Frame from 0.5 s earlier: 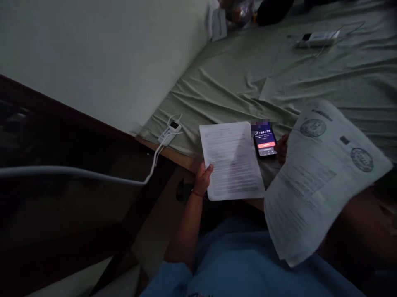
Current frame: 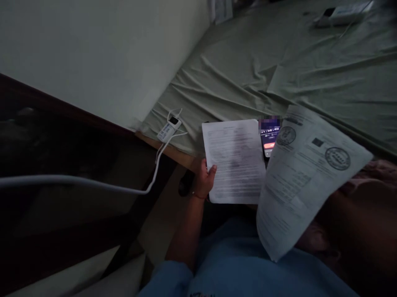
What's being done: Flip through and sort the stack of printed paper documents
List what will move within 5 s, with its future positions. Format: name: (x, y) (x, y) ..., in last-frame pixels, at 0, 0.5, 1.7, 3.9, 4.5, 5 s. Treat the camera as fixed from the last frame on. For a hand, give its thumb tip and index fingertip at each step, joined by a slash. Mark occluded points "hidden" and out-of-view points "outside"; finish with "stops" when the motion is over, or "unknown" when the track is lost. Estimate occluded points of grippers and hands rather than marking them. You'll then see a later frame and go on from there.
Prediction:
stack of printed paper documents: (233, 162) (215, 162) (236, 168) (236, 164) (236, 164) (226, 150)
loose printed paper sheets: hidden (246, 168) hidden hidden hidden (260, 173)
left hand: (215, 166)/(210, 157) (212, 169)/(215, 173) (213, 165)/(207, 155) (219, 168)/(218, 156) (219, 168)/(213, 152) (218, 167)/(208, 151)

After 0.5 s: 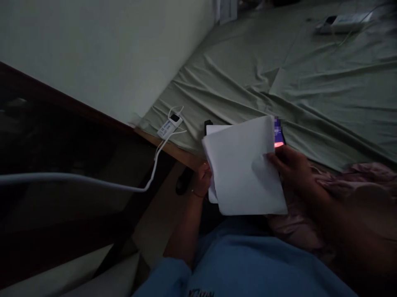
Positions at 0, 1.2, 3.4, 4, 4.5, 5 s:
stack of printed paper documents: (216, 161) (236, 167) (236, 163) (236, 163) (226, 149) (216, 163)
loose printed paper sheets: (246, 167) hidden hidden hidden (260, 173) (251, 163)
left hand: (213, 167)/(215, 172) (214, 163)/(208, 154) (219, 167)/(219, 155) (219, 167)/(214, 151) (218, 166)/(209, 150) (212, 163)/(216, 160)

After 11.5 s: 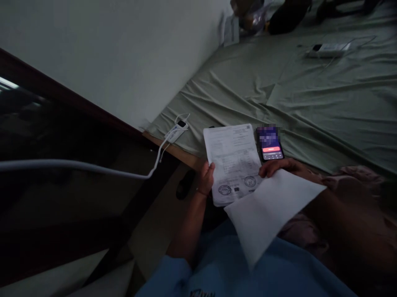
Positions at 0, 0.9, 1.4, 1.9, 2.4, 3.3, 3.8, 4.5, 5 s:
stack of printed paper documents: (233, 163) (234, 168) (235, 170) (234, 175) (235, 181) (234, 182) stops
loose printed paper sheets: (273, 210) (253, 179) hidden hidden hidden hidden hidden hidden hidden
right hand: (280, 176)/(271, 177) (260, 157)/(258, 157) (249, 152)/(248, 154) (223, 138)/(221, 136) (221, 140)/(223, 146) (215, 142)/(216, 147) (216, 140)/(218, 145) (222, 144)/(223, 147) (219, 140)/(220, 138)

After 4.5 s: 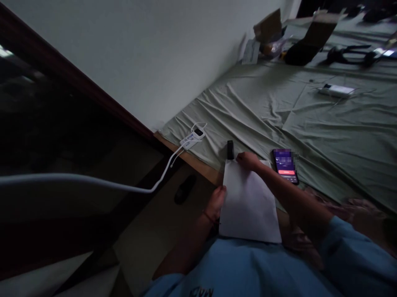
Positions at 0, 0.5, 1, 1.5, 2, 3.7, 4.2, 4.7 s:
stack of printed paper documents: (249, 202) (249, 201) (250, 202) (251, 202) (251, 193) (245, 184) (246, 184) (242, 185)
left hand: (229, 185)/(231, 190) (226, 193)/(229, 202) (227, 195)/(231, 198) (235, 214)/(240, 218) (234, 204)/(237, 205) (226, 187)/(218, 181) (224, 184)/(224, 184) (227, 184)/(225, 181)
right hand: (238, 159)/(237, 161) (238, 156)/(237, 153) (236, 160)/(226, 156) (263, 160)/(257, 157) (270, 189)/(274, 184) unknown

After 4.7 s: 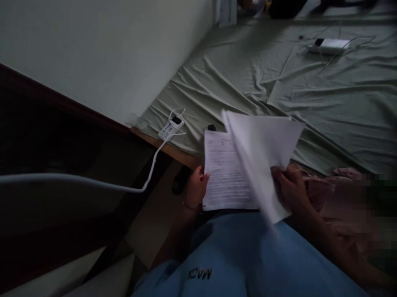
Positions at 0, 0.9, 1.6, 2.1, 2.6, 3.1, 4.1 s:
stack of printed paper documents: (226, 171) (232, 174) (233, 175) (223, 175) (226, 176) (224, 175) (228, 162)
loose printed paper sheets: (265, 161) (246, 176) (243, 176) (261, 170) (254, 175) (247, 180) (238, 192)
right hand: (271, 167)/(268, 169) (265, 173)/(266, 174) (261, 175)/(259, 176) (281, 169)/(280, 173) unknown

